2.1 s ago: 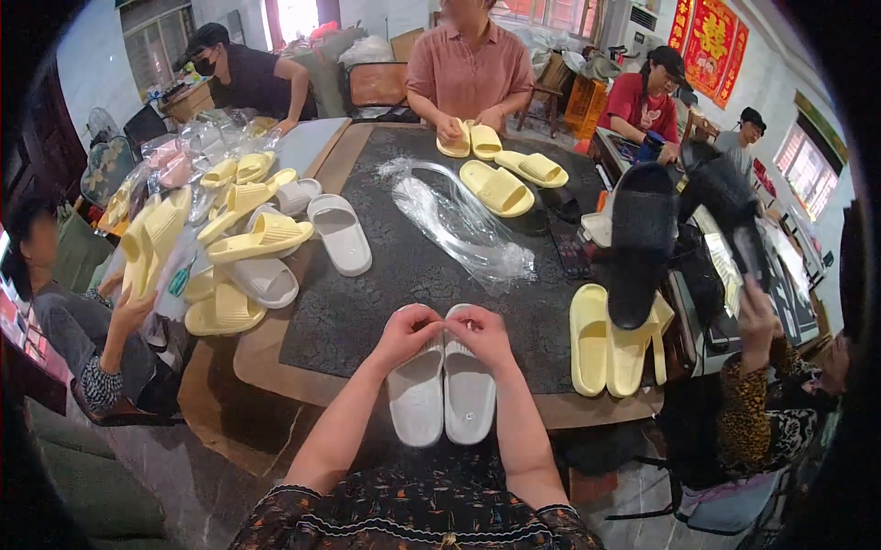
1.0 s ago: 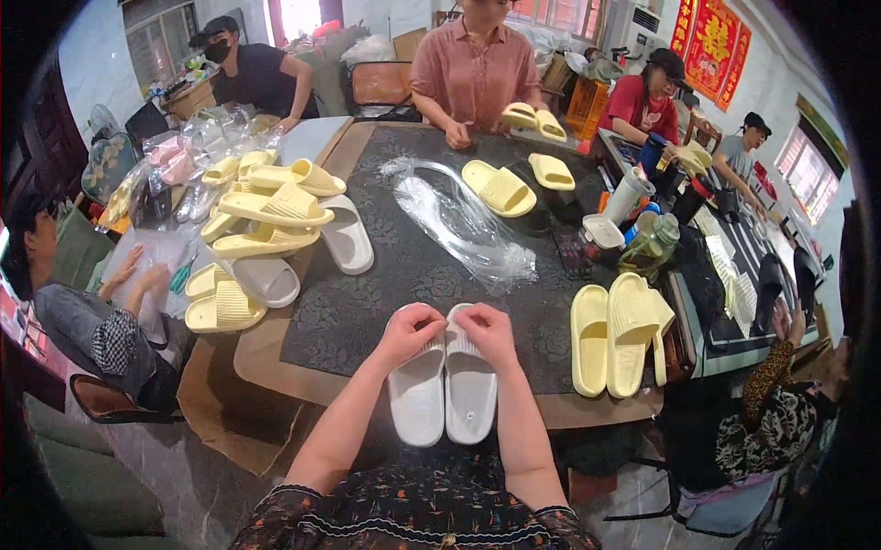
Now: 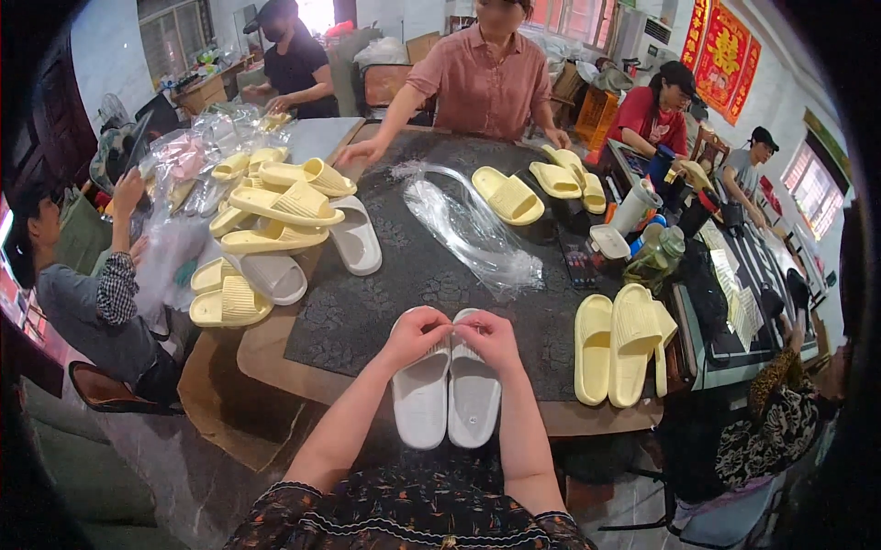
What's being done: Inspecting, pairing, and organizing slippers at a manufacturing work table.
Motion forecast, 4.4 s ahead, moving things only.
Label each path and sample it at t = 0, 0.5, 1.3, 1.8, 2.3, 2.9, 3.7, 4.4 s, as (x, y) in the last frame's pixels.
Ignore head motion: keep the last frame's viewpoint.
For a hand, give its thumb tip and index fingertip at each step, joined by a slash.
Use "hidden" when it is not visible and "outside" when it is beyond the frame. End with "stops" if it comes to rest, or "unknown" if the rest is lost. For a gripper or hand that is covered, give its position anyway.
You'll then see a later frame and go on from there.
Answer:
light gray slipper: (420, 388) (420, 388) (420, 388) (420, 388) (420, 388) (420, 374) (602, 334) (621, 328)
light gray slipper: (474, 384) (474, 384) (474, 384) (474, 384) (476, 364) (477, 361) (654, 331) (660, 338)
yellow slipper: (274, 238) (274, 238) (274, 238) (274, 238) (274, 238) (279, 230) (445, 377) (436, 376)
yellow slipper: (231, 217) (231, 217) (231, 217) (231, 217) (231, 217) (231, 217) (231, 217) (391, 316)
left hand: (447, 330)/(446, 328) (448, 329)/(447, 328) (449, 330)/(447, 328) (450, 327)/(449, 326) (435, 305)/(438, 303) (279, 247)/(278, 238) (442, 419)/(445, 395) (382, 308)/(387, 281)
right hand: (461, 326)/(462, 325) (470, 319)/(470, 319) (467, 322)/(467, 322) (482, 318)/(485, 320) (448, 370)/(472, 365) (443, 363)/(462, 366) (630, 325)/(638, 333) (454, 388)/(479, 351)

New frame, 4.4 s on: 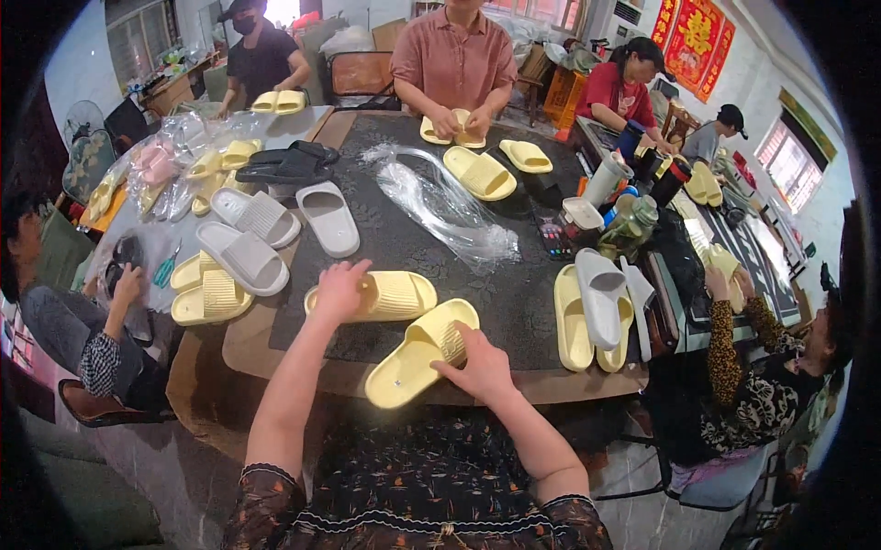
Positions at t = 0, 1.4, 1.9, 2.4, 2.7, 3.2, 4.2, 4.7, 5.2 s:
yellow slipper: (421, 353) (449, 361) stops
yellow slipper: (373, 296) (399, 367) stops
left hand: (362, 290)/(365, 263) (430, 285)/(428, 284) stops
right hand: (440, 363)/(461, 325) (445, 285)/(449, 277) (442, 291)/(443, 292) stops

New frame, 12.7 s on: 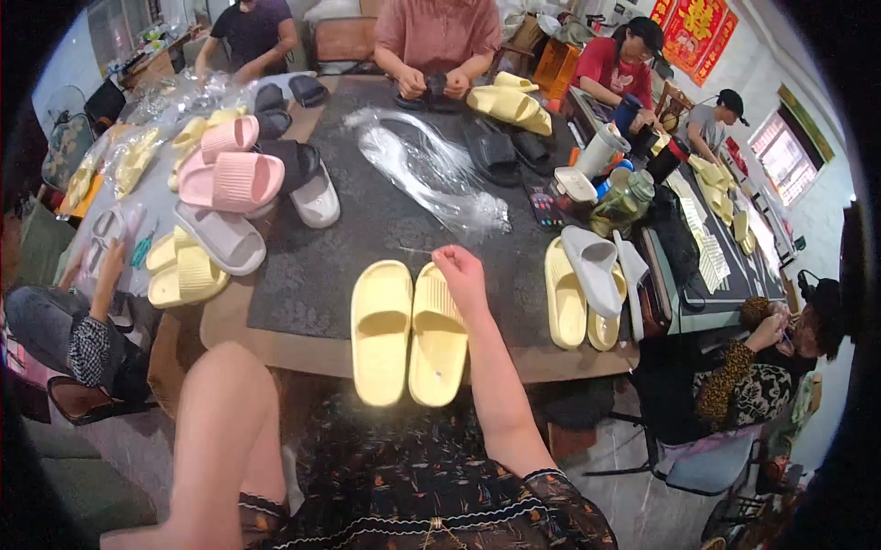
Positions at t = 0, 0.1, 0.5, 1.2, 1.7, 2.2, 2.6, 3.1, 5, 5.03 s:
thin clear plastic tie: (417, 252) (417, 251) (438, 256) (431, 256) (431, 252) (431, 257) (432, 256) stops

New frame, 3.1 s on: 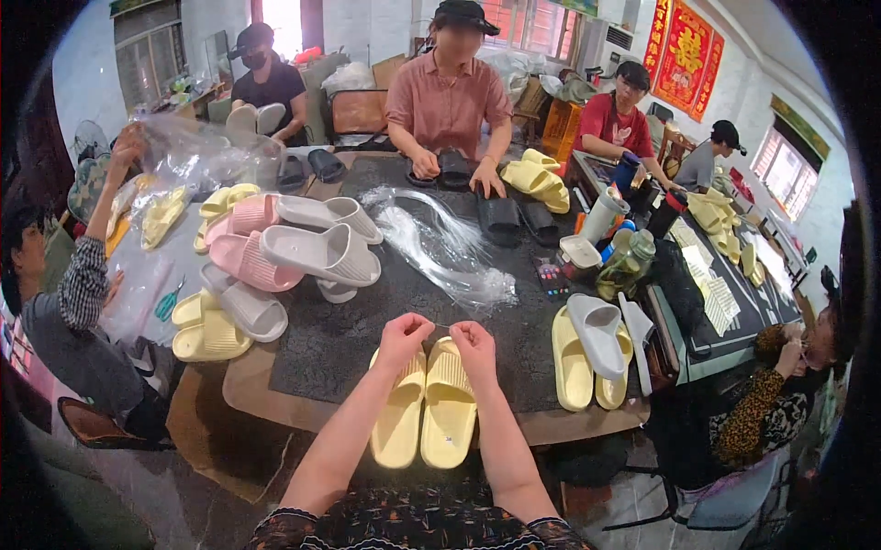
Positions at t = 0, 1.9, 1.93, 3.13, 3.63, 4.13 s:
yellow slipper: (449, 404) (449, 404) (449, 404) (448, 392) (449, 390) (570, 345)
yellow slipper: (398, 407) (398, 407) (398, 407) (395, 394) (397, 394) (515, 379)
light gray slipper: (321, 254) (321, 254) (321, 254) (325, 257) (343, 311) (402, 408)
light gray slipper: (330, 216) (330, 216) (330, 216) (333, 215) (345, 260) (361, 353)
left hand: (432, 327)/(430, 328) (428, 322)/(427, 323) (427, 322)/(427, 321) (344, 238)/(348, 229) (362, 278)/(369, 271) (371, 369)/(376, 353)
right hand: (452, 330)/(451, 332) (454, 329)/(456, 325) (456, 328)/(459, 322) (410, 394)/(431, 391) (416, 391)/(436, 391) (553, 377)/(562, 370)

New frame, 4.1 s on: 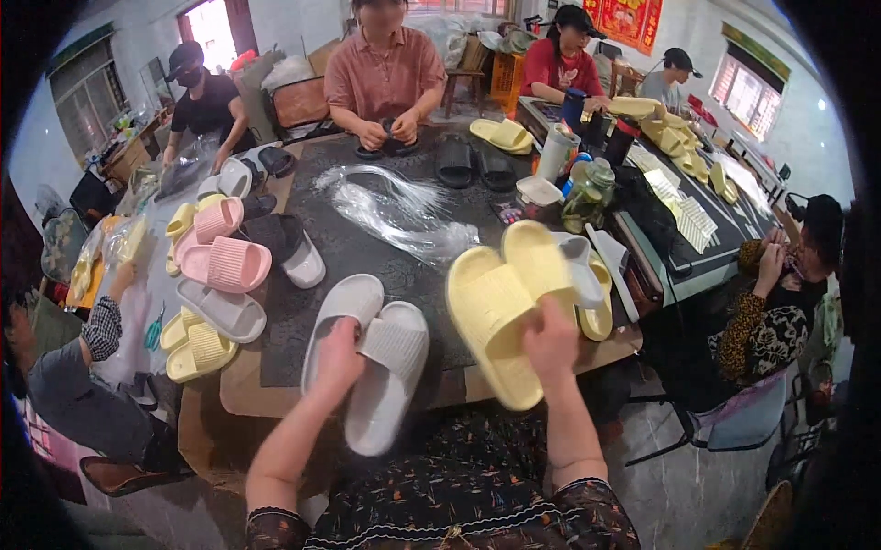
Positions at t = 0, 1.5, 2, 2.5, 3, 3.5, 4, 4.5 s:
yellow slipper: (542, 282) (610, 255) stops
yellow slipper: (493, 324) (577, 265) stops
light gray slipper: (387, 375) (436, 376) stops
light gray slipper: (340, 331) (384, 378) stops
left hand: (353, 345)/(354, 328) (401, 307)/(386, 283) (409, 285)/(408, 286) stops
right hand: (530, 317)/(538, 308) (408, 293)/(413, 296) (418, 284)/(419, 286) stops

